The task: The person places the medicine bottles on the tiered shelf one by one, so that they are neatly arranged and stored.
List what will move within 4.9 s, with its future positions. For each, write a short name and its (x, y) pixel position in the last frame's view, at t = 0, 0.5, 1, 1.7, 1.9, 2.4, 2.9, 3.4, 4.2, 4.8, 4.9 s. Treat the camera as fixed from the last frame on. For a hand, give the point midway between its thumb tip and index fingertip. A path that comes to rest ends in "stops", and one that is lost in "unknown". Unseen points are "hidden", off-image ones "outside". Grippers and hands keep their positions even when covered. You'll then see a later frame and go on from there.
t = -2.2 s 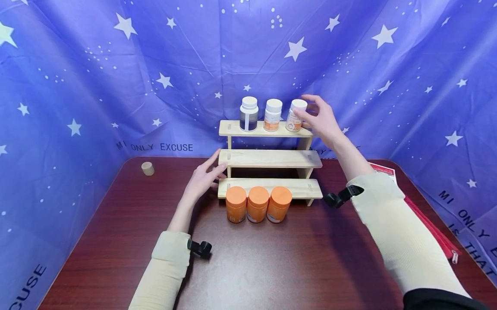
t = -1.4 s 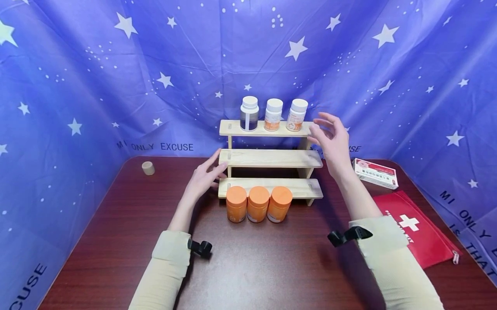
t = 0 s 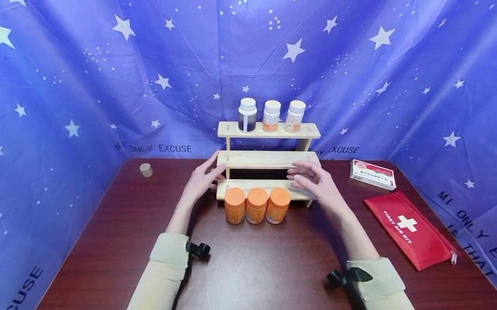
orange medicine bottle: (278, 206) (278, 206) (278, 206) (277, 206) (278, 206) (280, 204) (284, 200) (288, 185) (274, 156) (258, 144) (258, 143)
right hand: (298, 171) (287, 185) (282, 195) (280, 201) (280, 202) (283, 199) (287, 193) (291, 178) (275, 145) (259, 132) (258, 131)

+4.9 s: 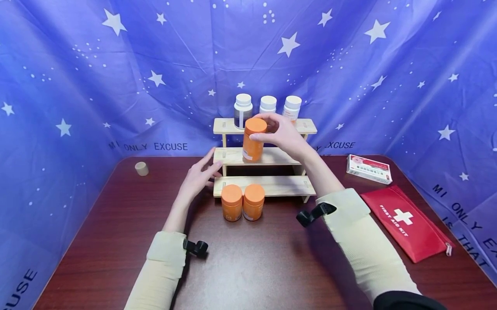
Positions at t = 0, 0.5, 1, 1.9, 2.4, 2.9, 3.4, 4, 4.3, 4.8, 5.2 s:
orange medicine bottle: (254, 139) (248, 140) (243, 141) stops
right hand: (254, 128) (247, 128) (243, 130) (243, 133) (248, 136) (258, 144) (266, 159) (264, 174) (260, 183) (256, 192) (254, 196)

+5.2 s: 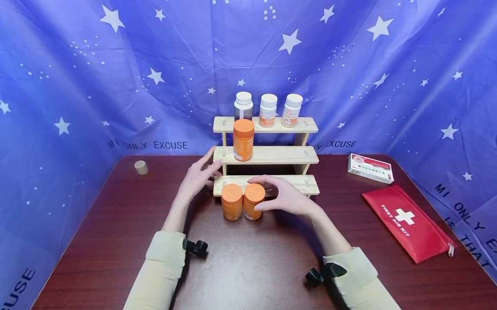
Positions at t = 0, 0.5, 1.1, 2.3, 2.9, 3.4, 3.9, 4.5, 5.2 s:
orange medicine bottle: (253, 201) (253, 202) (253, 201) (259, 195) (265, 189) (275, 171) (278, 155) (273, 142) (270, 140)
right hand: (254, 195) (254, 196) (254, 197) (261, 188) (268, 180) (281, 161) (282, 143) (275, 129) (272, 127)

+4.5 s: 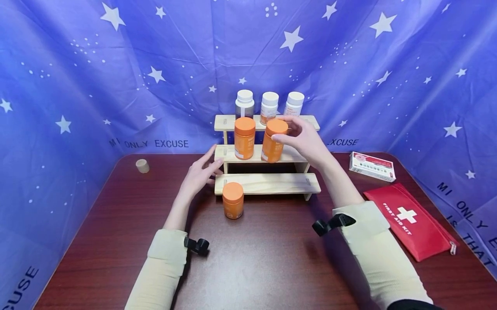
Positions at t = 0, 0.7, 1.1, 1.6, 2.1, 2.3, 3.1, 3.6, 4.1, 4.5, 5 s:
right hand: (277, 127) (273, 125) (272, 126) (272, 126) (272, 126) (272, 126) (272, 128) (275, 133) (286, 140) (288, 149) (271, 163)

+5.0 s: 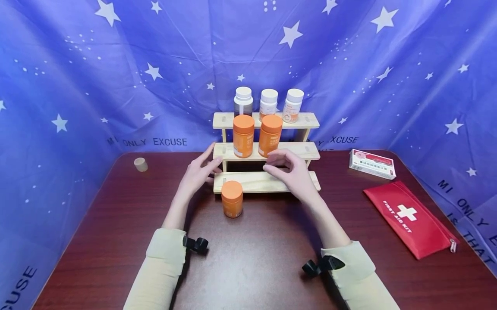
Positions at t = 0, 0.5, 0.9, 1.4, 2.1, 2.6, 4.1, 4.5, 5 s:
orange medicine bottle: (232, 199) (232, 199) (232, 199) (232, 199) (232, 199) (234, 200) (274, 189) (294, 171) (305, 150)
right hand: (270, 162) (250, 176) (238, 186) (233, 191) (231, 193) (233, 193) (276, 180) (299, 162) (310, 140)

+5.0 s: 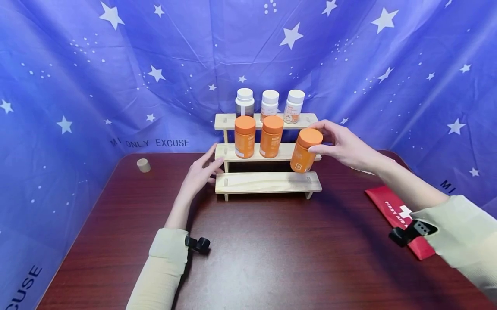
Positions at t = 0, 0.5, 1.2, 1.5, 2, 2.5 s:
orange medicine bottle: (306, 151) (303, 137) (297, 135) stops
right hand: (311, 140) (308, 126) (303, 124) stops

